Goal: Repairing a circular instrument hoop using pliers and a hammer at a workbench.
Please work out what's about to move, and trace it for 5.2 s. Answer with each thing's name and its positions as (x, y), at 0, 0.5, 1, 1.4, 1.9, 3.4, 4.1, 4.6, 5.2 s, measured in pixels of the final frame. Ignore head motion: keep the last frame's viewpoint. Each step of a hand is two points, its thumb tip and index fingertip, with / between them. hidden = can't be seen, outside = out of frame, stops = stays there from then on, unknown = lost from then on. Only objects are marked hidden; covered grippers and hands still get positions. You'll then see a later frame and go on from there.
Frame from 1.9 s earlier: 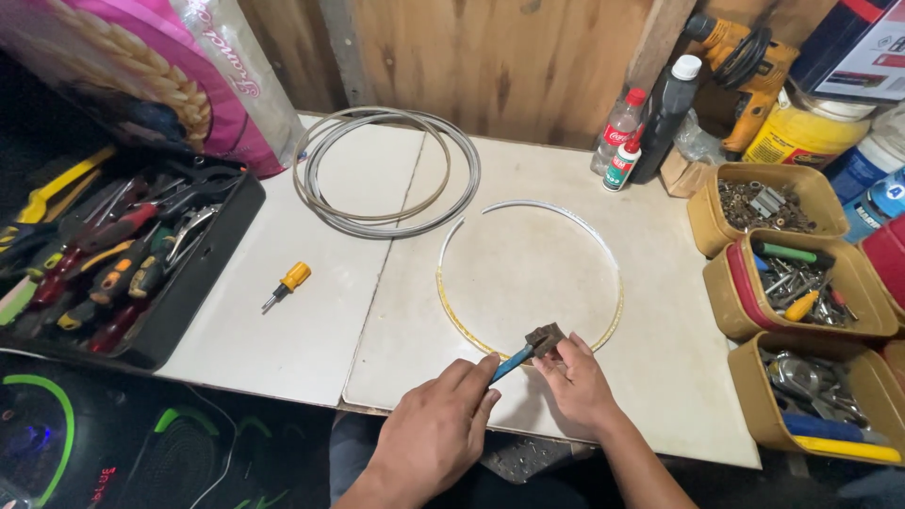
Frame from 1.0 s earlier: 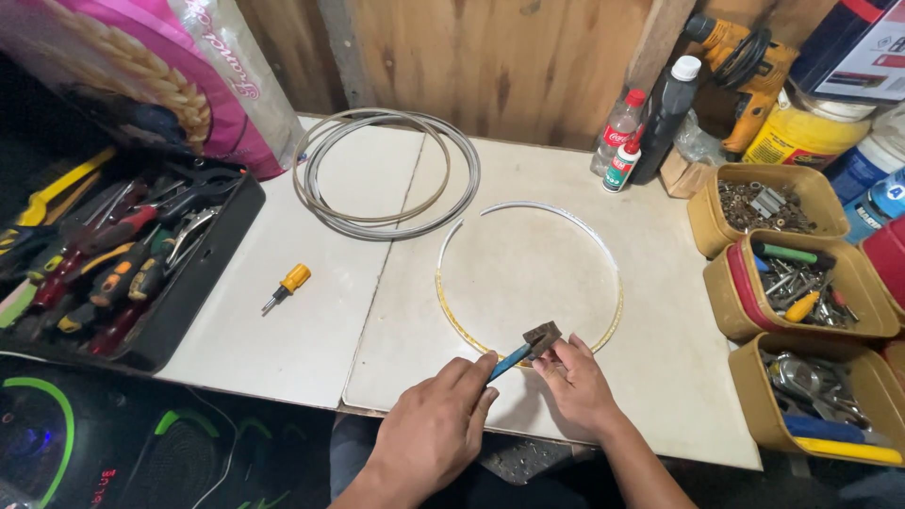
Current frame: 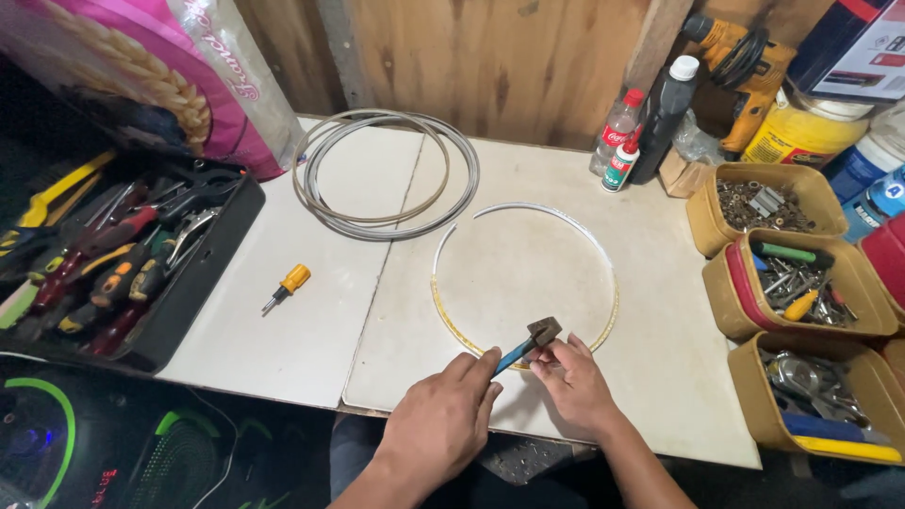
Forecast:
claw hammer with blue handle: (513, 356) (503, 386) (494, 375) (490, 373) (418, 349) (422, 350) (412, 350) stops
short rusty metal punch tool: (544, 351) (560, 337) (563, 336) (566, 334) (633, 338) (613, 336) (550, 343) (541, 334) (529, 339)
left hand: (497, 391)/(495, 352) (487, 414)/(488, 379) (476, 405)/(478, 370) (472, 400)/(472, 367) (413, 378)/(408, 341) (413, 382)/(411, 344) (408, 380)/(402, 354) stops
right hand: (534, 362)/(529, 362) (556, 347)/(553, 339) (561, 345)/(559, 336) (562, 345)/(560, 337) (623, 341)/(626, 337) (597, 329)/(615, 344) (539, 357)/(538, 330) (530, 349)/(534, 338) (520, 355)/(526, 346)

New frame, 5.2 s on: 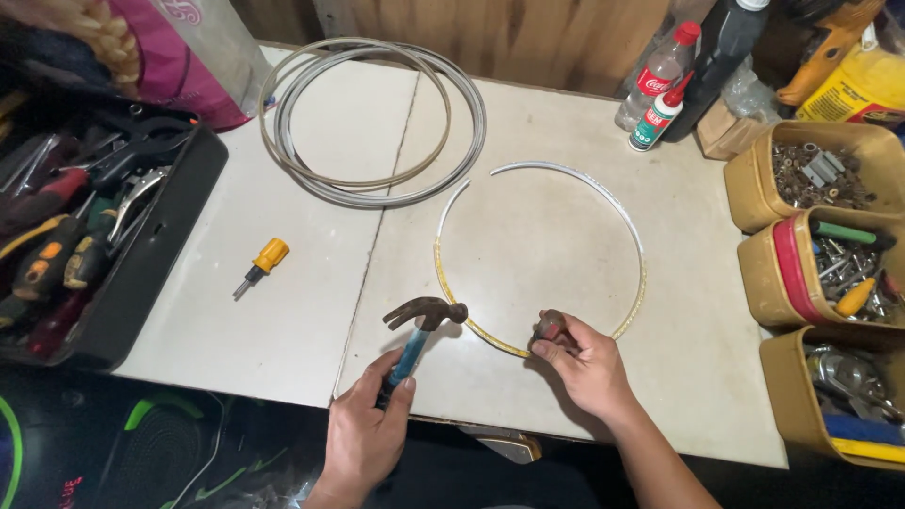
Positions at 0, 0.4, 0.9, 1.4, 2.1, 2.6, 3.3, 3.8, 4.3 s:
claw hammer with blue handle: (412, 348) (411, 349) (411, 350) (410, 350) (420, 362) (418, 367) (437, 324) stops
open silver and gold hoop: (539, 260) (539, 260) (539, 260) (539, 260) (529, 262) (526, 261) (560, 254) stops
left hand: (407, 383)/(399, 350) (408, 384)/(400, 351) (408, 384)/(399, 351) (408, 384)/(400, 352) (416, 393)/(409, 357) (411, 403)/(405, 366) (431, 360)/(426, 327) stops

